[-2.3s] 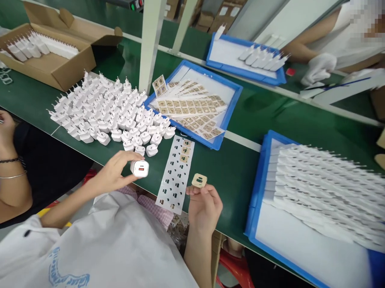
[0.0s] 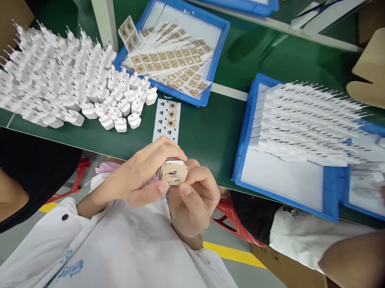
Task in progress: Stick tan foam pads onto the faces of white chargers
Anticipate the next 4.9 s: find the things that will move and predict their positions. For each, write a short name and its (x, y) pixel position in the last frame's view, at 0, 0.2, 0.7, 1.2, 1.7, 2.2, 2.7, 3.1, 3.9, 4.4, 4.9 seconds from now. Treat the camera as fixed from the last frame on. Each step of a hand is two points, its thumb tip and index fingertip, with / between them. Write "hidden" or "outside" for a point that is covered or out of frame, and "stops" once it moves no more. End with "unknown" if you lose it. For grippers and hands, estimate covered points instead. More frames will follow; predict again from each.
white charger: (173, 170) (173, 170) (172, 166) (164, 152) (165, 155) (167, 153) (161, 153) (163, 156) (312, 162) (314, 156) hidden
tan foam pad: (174, 174) (174, 173) (173, 168) (164, 154) (164, 157) (165, 155) (161, 154) (162, 157) hidden hidden hidden
white pad backing sheet: (166, 126) (166, 126) (166, 126) (166, 126) (166, 126) (166, 126) (166, 126) (166, 126) (169, 142) (167, 142) (165, 141)
left hand: (180, 190)/(190, 168) (179, 185)/(188, 167) (176, 172)/(183, 162) (144, 150)/(170, 142) (149, 162)/(178, 136) (158, 162)/(176, 139) (147, 146)/(172, 144) (151, 148)/(174, 148) (160, 152)/(169, 147) (152, 151)/(158, 151) (125, 129)/(143, 125)
right hand: (183, 181)/(180, 192) (183, 181)/(182, 192) (181, 176)/(181, 187) (175, 154)/(167, 146) (173, 141)/(164, 150) (166, 144)/(164, 148) (160, 160)/(161, 147) (161, 165)/(163, 151) (305, 155)/(319, 157) (347, 151)/(335, 153) (201, 130)/(193, 127)

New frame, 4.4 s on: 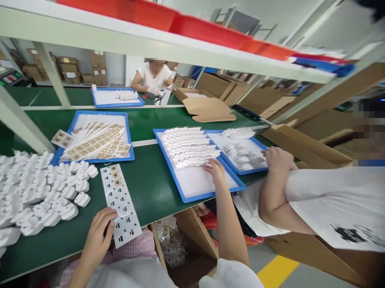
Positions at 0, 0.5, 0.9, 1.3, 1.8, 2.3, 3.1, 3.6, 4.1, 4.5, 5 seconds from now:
white pad backing sheet: (120, 204) (118, 205) (121, 205) (120, 208) (116, 215) (119, 215) (108, 224) (107, 224) (106, 223) (106, 198) (106, 198)
white charger: hidden (82, 188) (82, 187) (108, 192) (103, 187) (101, 189) (101, 190) (102, 190) (101, 190) (99, 194) (93, 231)
tan foam pad: hidden hidden hidden hidden (118, 190) (118, 191) (117, 194) (117, 195) (119, 205) (121, 216) (117, 211)
left hand: (112, 221)/(118, 217) (77, 214)/(95, 199) (86, 199)/(98, 196) (106, 197)/(105, 190) (107, 189)/(105, 187) (105, 189)/(103, 189) (105, 190)/(103, 189) (105, 190)/(103, 188) (105, 190)/(103, 188) (106, 194)/(96, 192) (111, 222)/(99, 220)
right hand: (211, 157)/(211, 159) (137, 183)/(133, 182) (121, 183)/(119, 181) (121, 182)/(118, 183) (117, 192)/(116, 184) (118, 192)/(114, 188) (115, 198)/(114, 193) (117, 195)/(116, 197) (126, 198)/(126, 208) (120, 219)/(123, 227) (115, 213)/(123, 226)

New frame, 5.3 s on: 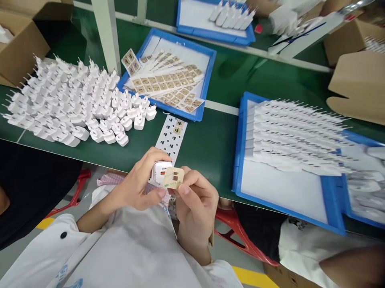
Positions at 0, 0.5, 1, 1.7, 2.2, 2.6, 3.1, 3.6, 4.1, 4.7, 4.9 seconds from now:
white charger: (162, 173) (163, 180) (162, 181) (161, 176) (163, 179) (163, 178) (162, 178) (164, 176) (164, 172) (165, 163) (164, 167)
tan foam pad: (173, 178) (167, 183) (167, 184) (170, 184) (169, 184) (168, 182) (168, 181) (169, 180) (167, 175) (165, 164) (163, 168)
left hand: (171, 198)/(173, 164) (167, 207)/(175, 174) (167, 208)/(176, 176) (168, 204)/(173, 170) (168, 206)/(178, 173) (169, 203)/(176, 172) (166, 199)/(176, 174) (166, 190)/(176, 172) (166, 182)/(173, 167) (153, 162)/(172, 159) (148, 169)/(170, 161)
right hand: (180, 182)/(180, 195) (174, 188)/(177, 202) (175, 189)/(176, 203) (177, 191)/(175, 203) (176, 188)/(174, 200) (174, 187)/(173, 199) (174, 186)/(174, 198) (174, 186)/(174, 197) (171, 179)/(174, 193) (158, 162)/(170, 172) (164, 163)/(169, 175)

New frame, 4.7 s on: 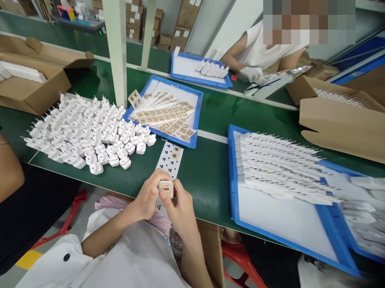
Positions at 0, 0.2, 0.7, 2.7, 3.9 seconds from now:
white pad backing sheet: (168, 168) (168, 168) (168, 168) (161, 178) (165, 186)
white charger: (165, 189) (164, 193) (164, 195) (313, 195) hidden
left hand: (156, 188)/(171, 185) (152, 194)/(170, 187) (154, 202)/(170, 191) (157, 169)/(156, 170) (172, 163)/(174, 150)
right hand: (160, 188)/(170, 197) (165, 188)/(170, 200) (171, 185)/(169, 201) (325, 186)/(329, 184) (175, 157)/(173, 153)

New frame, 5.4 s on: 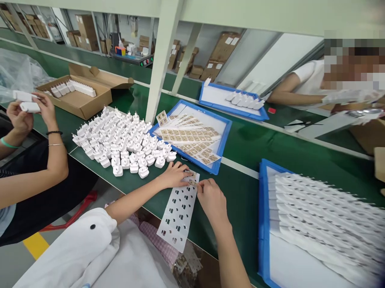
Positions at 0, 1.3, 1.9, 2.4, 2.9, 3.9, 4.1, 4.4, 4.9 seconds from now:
white pad backing sheet: (179, 210) (186, 191) stops
white charger: (160, 162) (184, 215) (179, 216) (179, 217) (179, 216) (179, 214) (183, 220) (171, 205) (184, 227)
tan foam pad: (196, 185) (201, 224) (184, 220) (182, 219) (183, 218) (180, 215) (184, 220) (221, 259) (188, 230)
left hand: (189, 183)/(193, 175) (188, 228)/(195, 206) (183, 227)/(189, 211) (182, 228)/(187, 211) (182, 226)/(188, 210) (187, 236)/(187, 211) (192, 255)/(194, 216) (182, 223)/(182, 201) (198, 252)/(197, 223)
right hand: (200, 184)/(200, 189) (210, 226)/(205, 241) (192, 224)/(191, 238) (189, 223)/(189, 237) (190, 221)/(190, 236) (184, 219)/(185, 231) (187, 229)/(188, 236) (219, 260)/(217, 269) (197, 233)/(197, 251)

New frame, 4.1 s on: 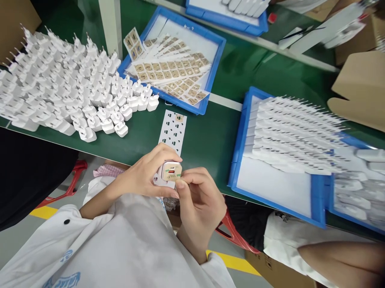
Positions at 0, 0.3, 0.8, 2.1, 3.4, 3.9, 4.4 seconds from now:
white charger: (170, 170) (156, 159) (171, 179) (173, 177) (164, 166) (164, 160) (163, 159)
tan foam pad: (172, 171) (216, 204) (177, 183) (176, 179) (164, 167) (164, 161) (162, 160)
left hand: (182, 202)/(182, 164) (169, 175)/(167, 152) (189, 201)/(187, 173) (189, 192)/(190, 173) (147, 158)/(175, 165) (146, 157)/(170, 157) (164, 148)/(167, 159)
right hand: (176, 179)/(177, 186) (215, 206)/(211, 214) (188, 185)/(188, 200) (184, 181)/(186, 196) (168, 162)/(173, 175) (166, 148)/(170, 163) (179, 159)/(162, 167)

